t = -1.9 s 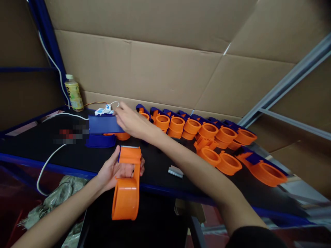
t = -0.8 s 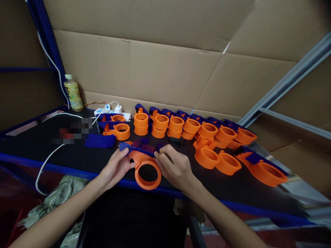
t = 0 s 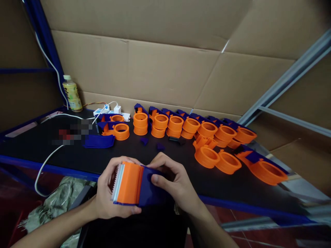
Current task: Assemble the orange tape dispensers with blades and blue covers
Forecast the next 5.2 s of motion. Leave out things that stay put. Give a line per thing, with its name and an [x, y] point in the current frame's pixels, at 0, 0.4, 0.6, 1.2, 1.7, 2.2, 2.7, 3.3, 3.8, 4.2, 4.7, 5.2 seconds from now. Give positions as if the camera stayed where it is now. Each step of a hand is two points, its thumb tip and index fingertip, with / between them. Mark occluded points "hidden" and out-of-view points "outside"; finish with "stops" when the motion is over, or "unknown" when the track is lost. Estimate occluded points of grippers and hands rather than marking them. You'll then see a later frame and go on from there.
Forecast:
orange tape dispenser body: [130, 183] [138, 187] [139, 191] [172, 180] [266, 172] [246, 164] [245, 165] stops
curved blue cover: [153, 187] [156, 194] [157, 196] [165, 158] [259, 156] [251, 153] [247, 153] [239, 153] stops
orange tape dispenser body: [227, 163] [227, 163] [227, 163] [227, 163] [227, 163] [227, 163] [233, 151] [145, 177] [144, 178] [136, 190] [136, 192] [134, 187]
serrated metal blade: [175, 173] [175, 173] [175, 173] [175, 173] [175, 173] [175, 173] [175, 173] [175, 173] [171, 168] [164, 161] [148, 154] [147, 151]
left hand: [140, 207]/[132, 162] [142, 215]/[140, 166] [142, 218]/[141, 169] [137, 163]/[138, 146] [146, 174]/[152, 165] [146, 174]/[151, 167] [146, 173]/[151, 166] [137, 153]/[145, 157] [141, 153]/[142, 158] [146, 161]/[147, 163] [147, 163]/[149, 162] [143, 158]/[144, 157]
right hand: [150, 177]/[148, 170] [156, 182]/[157, 177] [157, 182]/[159, 178] [174, 190]/[184, 165] [256, 166]/[264, 161] [239, 163]/[242, 153] [226, 162]/[227, 160] [163, 195]/[156, 182] [176, 169]/[173, 170] [170, 160]/[170, 164] [153, 156]/[153, 159] [179, 141]/[177, 139]

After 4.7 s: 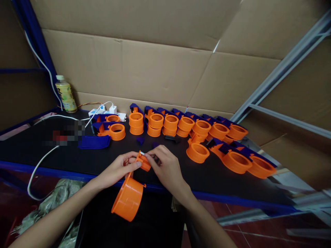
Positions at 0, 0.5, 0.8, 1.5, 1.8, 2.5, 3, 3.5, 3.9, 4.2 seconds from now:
orange tape dispenser body: [130, 190] [129, 185] [129, 185] [135, 180] [136, 185] [123, 176] [123, 181] [125, 182] [123, 183] [126, 184]
serrated metal blade: [143, 153] [142, 150] [142, 150] [137, 145] [140, 147] [124, 140] [128, 142] [129, 144] [129, 145] [128, 146]
black roller: [176, 141] [168, 143] [162, 144] [151, 146] [143, 150] [126, 143] [129, 147] [130, 147] [130, 149] [128, 150]
small blue side cap: [156, 145] [156, 145] [156, 145] hidden hidden hidden [159, 149] [138, 148] [139, 150] [137, 152]
left hand: [142, 162]/[144, 160] [138, 156]/[139, 156] [138, 157]/[139, 156] [136, 154]/[138, 150] [139, 158]/[140, 154] [126, 145]/[133, 151] [130, 147]/[133, 152] [132, 148]/[134, 150] [134, 153]/[134, 151] [133, 154]/[133, 151]
right hand: [147, 155]/[148, 158] [174, 139]/[172, 137] [180, 143]/[174, 141] [150, 150]/[148, 144] [144, 152]/[139, 146] [158, 148]/[146, 138] [162, 151]/[153, 147] [142, 154]/[137, 142] [140, 156]/[136, 146] [140, 159]/[134, 148]

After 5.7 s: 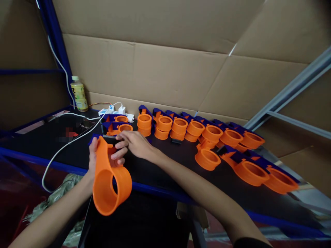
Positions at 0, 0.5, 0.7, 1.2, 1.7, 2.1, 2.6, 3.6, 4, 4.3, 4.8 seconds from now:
orange tape dispenser body: [110, 179] [118, 194] [121, 192] [125, 189] [141, 170] [142, 172] [144, 174] [147, 174] stops
small blue side cap: [93, 141] hidden hidden hidden [122, 150] [122, 151] [125, 155] stops
curved blue cover: hidden hidden hidden [115, 125] [150, 154] [149, 160] stops
left hand: [98, 136]/[116, 137] [111, 152]/[127, 150] [120, 151]/[133, 149] [119, 148]/[132, 137] [120, 139]/[129, 132] [126, 147]/[129, 139] [132, 158]/[128, 142] [139, 163]/[131, 143] stops

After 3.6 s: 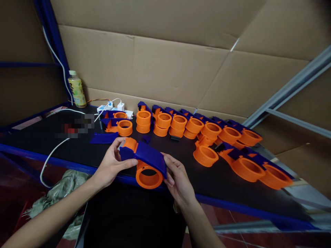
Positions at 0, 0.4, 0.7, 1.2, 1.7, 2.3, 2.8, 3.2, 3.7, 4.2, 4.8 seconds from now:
orange tape dispenser body: [146, 171] [145, 171] [145, 172] [145, 172] [131, 176] [141, 195] [139, 201] [139, 206] [140, 209] [140, 193] [242, 168]
serrated metal blade: hidden hidden hidden hidden [117, 176] [128, 197] [125, 204] [125, 211] [125, 214] [127, 191] hidden
small blue side cap: [126, 153] [126, 153] [125, 152] [125, 153] [125, 196] [128, 223] [120, 229] [122, 237] [123, 240] [132, 215] [230, 134]
curved blue cover: [151, 158] [150, 157] [150, 156] [150, 156] [154, 177] [158, 193] [157, 195] [158, 199] [157, 199] [159, 191] [246, 149]
left hand: [138, 160]/[130, 140] [137, 158]/[130, 140] [137, 158]/[130, 141] [137, 158]/[130, 141] [140, 197]/[130, 155] [139, 218]/[145, 179] [135, 224]/[145, 189] [137, 226]/[145, 191] [136, 225]/[146, 196] [143, 215]/[140, 170] [142, 163]/[142, 144]
right hand: [164, 156]/[158, 154] [163, 155]/[157, 155] [163, 155]/[157, 155] [163, 156]/[157, 155] [166, 165]/[162, 164] [163, 180]/[162, 176] [164, 188]/[163, 183] [166, 188]/[164, 184] [164, 187]/[163, 184] [162, 187]/[162, 174] [227, 166]/[252, 154]

